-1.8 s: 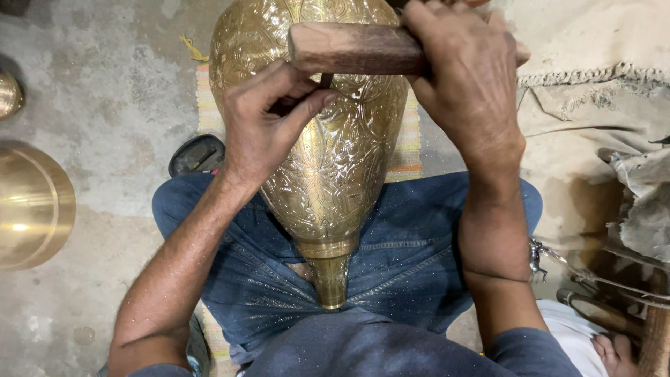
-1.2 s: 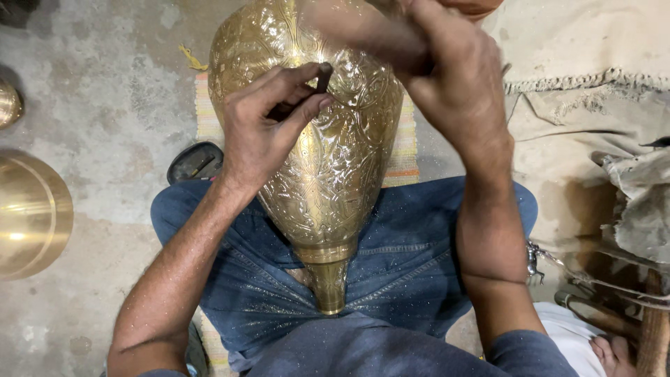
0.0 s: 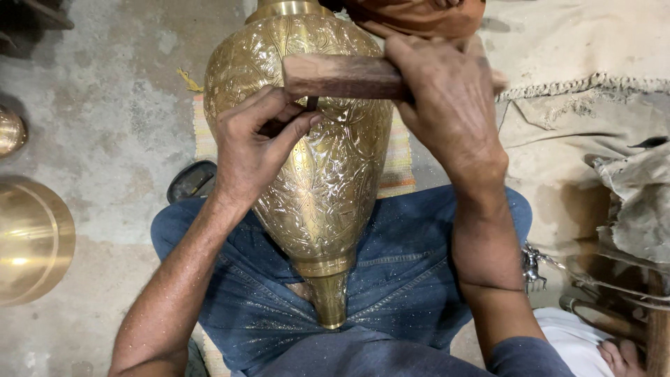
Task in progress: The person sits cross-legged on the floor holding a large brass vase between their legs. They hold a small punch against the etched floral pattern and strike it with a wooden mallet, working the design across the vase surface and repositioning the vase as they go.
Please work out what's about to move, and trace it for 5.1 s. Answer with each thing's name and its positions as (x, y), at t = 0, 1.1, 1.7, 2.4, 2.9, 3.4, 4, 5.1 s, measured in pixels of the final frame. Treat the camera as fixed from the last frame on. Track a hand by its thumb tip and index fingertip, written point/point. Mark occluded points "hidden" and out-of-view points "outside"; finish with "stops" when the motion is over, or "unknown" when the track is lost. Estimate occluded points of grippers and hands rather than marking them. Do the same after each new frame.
small metal punch: (312, 104) (311, 98) (312, 105) (315, 105) (314, 105) (228, 71) (224, 85) (298, 118)
wooden stick mallet: (385, 79) (381, 51) (378, 77) (378, 76) (380, 78) (378, 52) (348, 113) (372, 49)
left hand: (314, 121)/(303, 107) (313, 121)/(309, 95) (314, 120)/(308, 100) (316, 122)/(308, 103) (315, 121)/(307, 101) (236, 76)/(218, 53) (246, 96)/(228, 78) (307, 124)/(285, 108)
right hand: (386, 78)/(390, 44) (381, 77)/(393, 45) (387, 79)/(389, 44) (387, 74)/(387, 44) (391, 76)/(393, 60) (363, 90)/(368, 35) (335, 144)/(362, 99) (416, 41)/(413, 21)

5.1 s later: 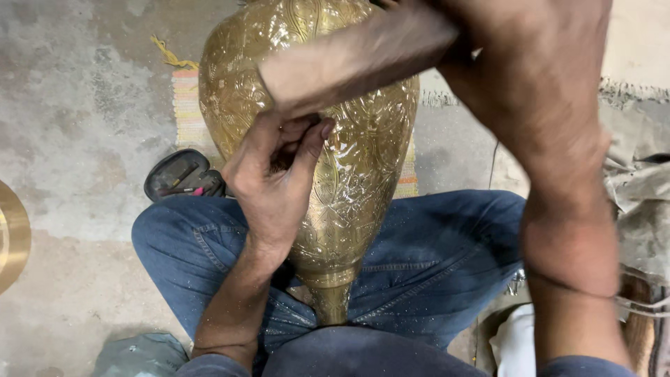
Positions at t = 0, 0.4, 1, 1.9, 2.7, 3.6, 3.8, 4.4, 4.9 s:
small metal punch: (313, 118) (313, 117) (311, 114) hidden (302, 114) stops
wooden stick mallet: (403, 44) (404, 38) (405, 27) (391, 91) (371, 88) stops
left hand: (322, 126)/(298, 106) (321, 123)/(300, 105) (322, 129)/(297, 123) (316, 129)/(292, 109) (316, 126)/(290, 103) stops

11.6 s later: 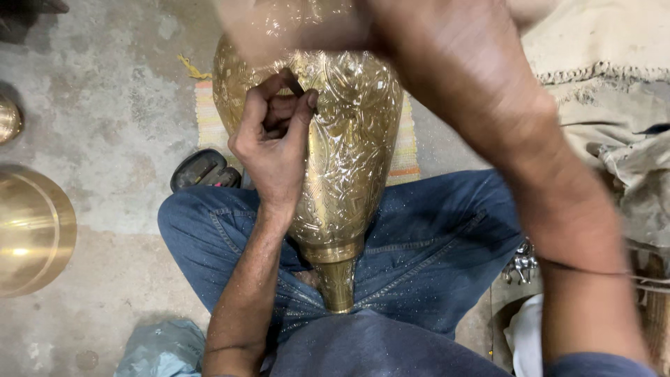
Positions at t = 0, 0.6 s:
small metal punch: (294, 85) (317, 70)
wooden stick mallet: (377, 19) (390, 8)
left hand: (308, 101)/(290, 87) (321, 88)/(315, 58)
right hand: (395, 29)/(378, 2) (400, 29)/outside

